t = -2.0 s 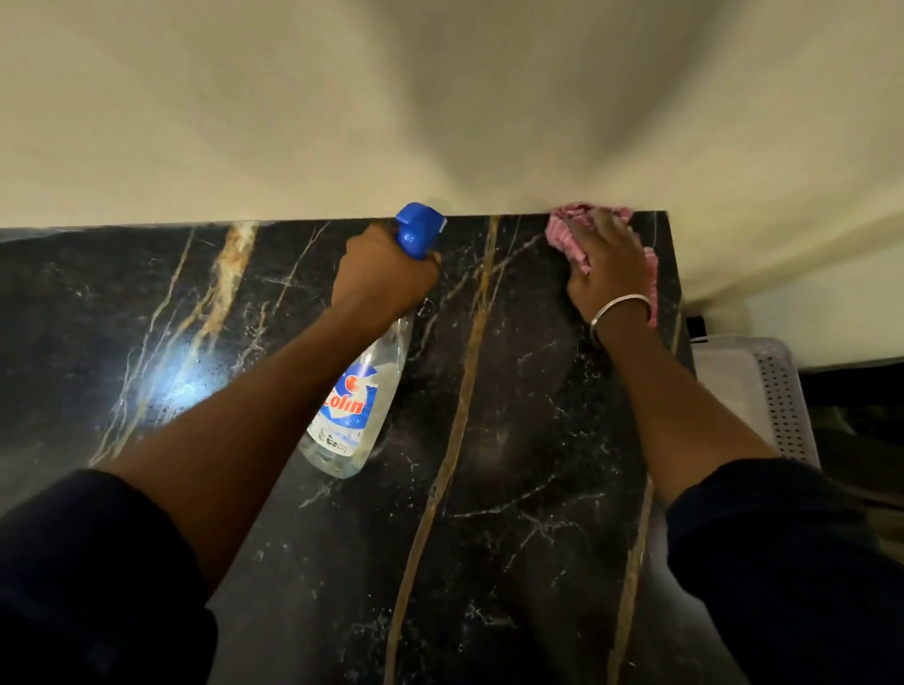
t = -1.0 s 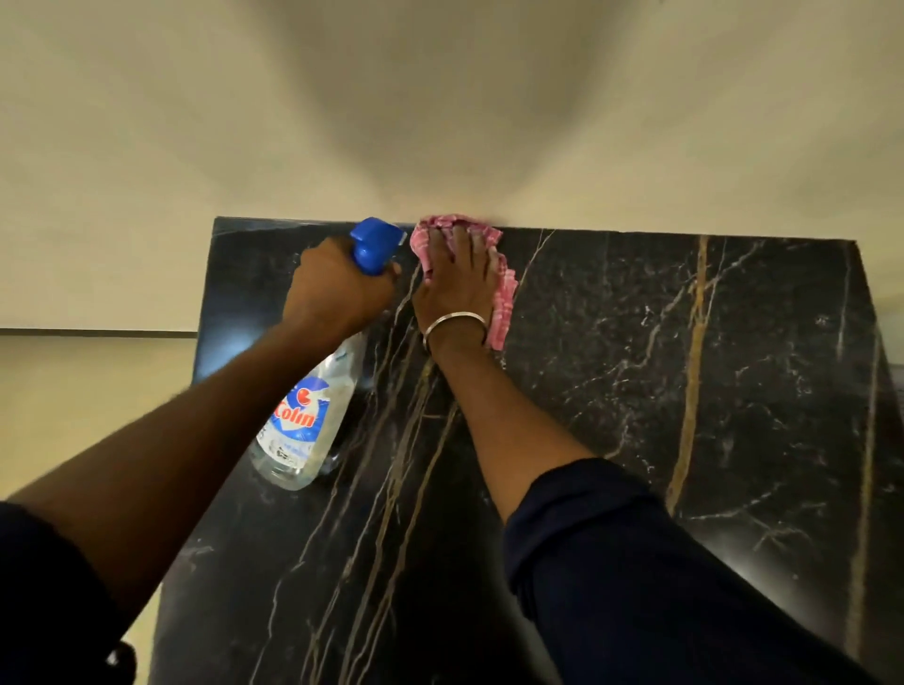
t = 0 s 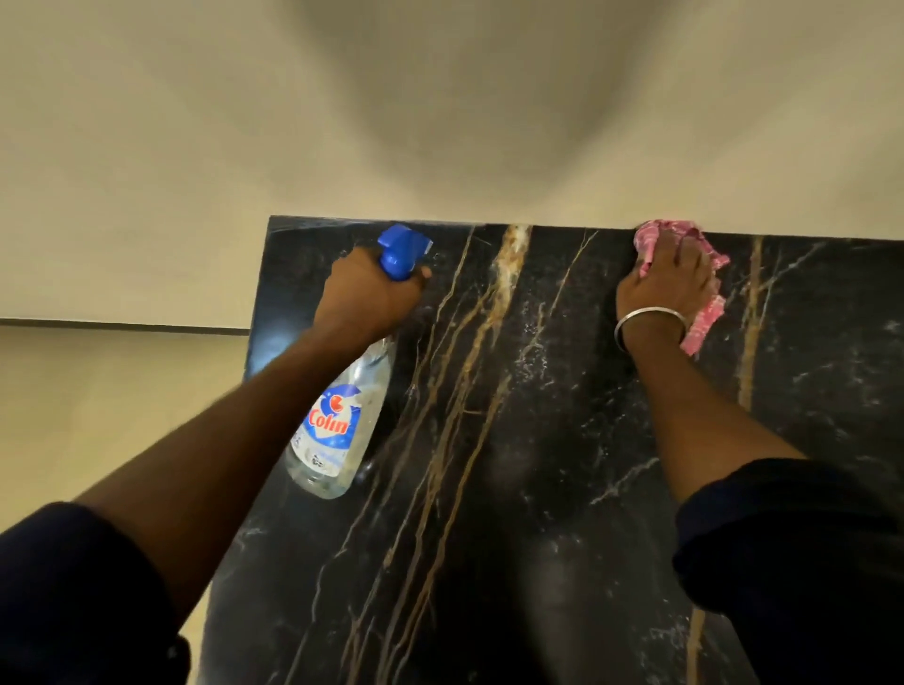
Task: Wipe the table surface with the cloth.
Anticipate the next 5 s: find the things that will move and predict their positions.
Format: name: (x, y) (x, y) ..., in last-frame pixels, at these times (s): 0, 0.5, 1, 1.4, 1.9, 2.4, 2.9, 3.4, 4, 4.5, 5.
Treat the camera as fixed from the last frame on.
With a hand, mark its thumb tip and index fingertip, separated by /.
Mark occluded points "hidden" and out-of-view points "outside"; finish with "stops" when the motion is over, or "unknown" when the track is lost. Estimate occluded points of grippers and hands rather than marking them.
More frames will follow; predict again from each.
clear spray bottle with blue nozzle: (356, 376) (198, 371) (89, 399) (90, 471) (112, 511) (132, 500) (69, 611) (63, 652) (103, 667) outside outside
pink checked cloth: (682, 275) (413, 265) (302, 255) (286, 340) (284, 398) (300, 251) (266, 470) (265, 484) (277, 352) outside outside
left hand: (423, 270)/(403, 267) (252, 261)/(235, 264) (138, 287)/(115, 302) (137, 362)/(116, 368) (164, 402)/(142, 405) (175, 390)/(156, 388) (129, 487)/(111, 485) (116, 529)/(102, 530) (151, 539)/(132, 547) outside outside
right hand: (641, 272)/(671, 236) (371, 262)/(394, 219) (270, 263)/(270, 219) (263, 369)/(249, 322) (265, 427)/(239, 383) (285, 277)/(261, 241) (234, 501)/(210, 461) (248, 506)/(213, 464) (254, 376)/(235, 338) outside/(157, 669) outside

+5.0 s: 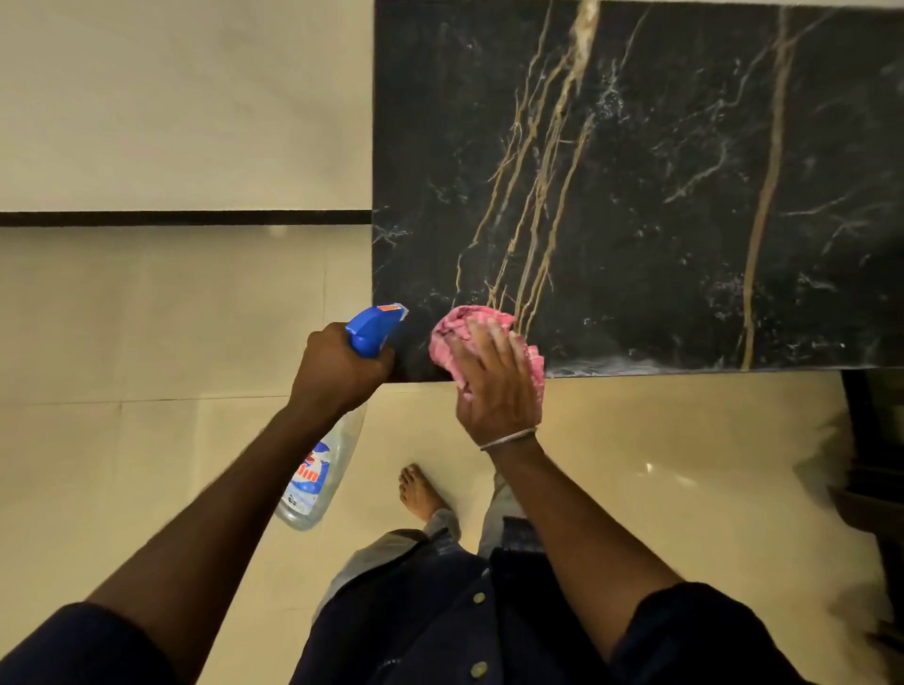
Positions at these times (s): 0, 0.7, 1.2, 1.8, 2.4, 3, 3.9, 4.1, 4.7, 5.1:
clear spray bottle with blue nozzle: (333, 429) (364, 422) (460, 403) (631, 366) (687, 359) (754, 301) (522, 213) (485, 197) (560, 165) (571, 162)
pink checked cloth: (487, 353) (501, 343) (595, 334) (763, 323) (757, 328) outside (560, 187) (528, 144) (829, 173) (714, 255)
left hand: (387, 347)/(370, 355) (428, 346)/(411, 339) (521, 335)/(504, 328) (681, 300)/(667, 291) (744, 298)/(716, 287) (802, 245)/(795, 237) (563, 135)/(538, 140) (529, 115)/(501, 116) (612, 95)/(599, 88) (622, 90)/(610, 85)
right hand: (469, 375)/(459, 331) (469, 363)/(476, 313) (570, 354)/(565, 307) (731, 330)/(744, 288) (730, 342)/(728, 298) outside (519, 207)/(519, 166) (499, 177)/(492, 154) (799, 173)/(818, 151) (681, 270)/(697, 216)

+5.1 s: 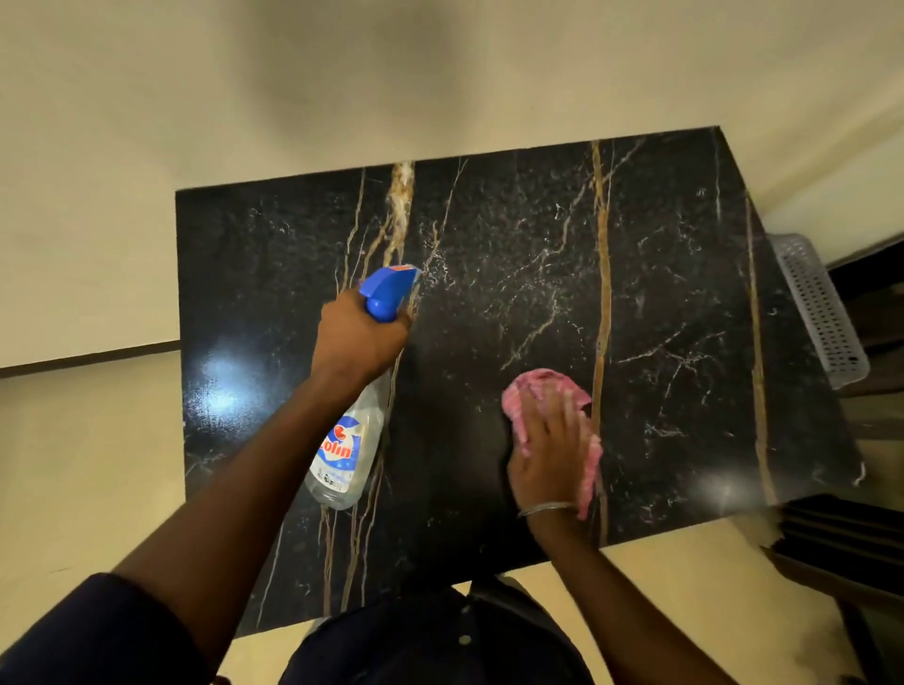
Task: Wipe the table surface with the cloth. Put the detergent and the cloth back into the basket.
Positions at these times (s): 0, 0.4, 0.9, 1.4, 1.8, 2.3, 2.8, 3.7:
clear spray bottle with blue nozzle: (359, 400) (336, 426) (349, 410) (570, 303) (865, 206) outside (838, 289) (876, 291)
pink checked cloth: (554, 428) (421, 374) (502, 367) (637, 290) (825, 221) (872, 278) (794, 335) (854, 322)
left hand: (404, 313)/(391, 309) (368, 330)/(353, 344) (385, 330)/(382, 332) (625, 239)/(595, 220) outside/(892, 154) outside (872, 282)/(841, 278) (902, 312)/(843, 267)
right hand: (527, 444)/(531, 388) (401, 377)/(381, 350) (509, 337)/(489, 330) (669, 258)/(635, 254) (887, 184)/(814, 193) (880, 262)/(881, 265) (799, 321)/(801, 331) (890, 325)/(878, 330)

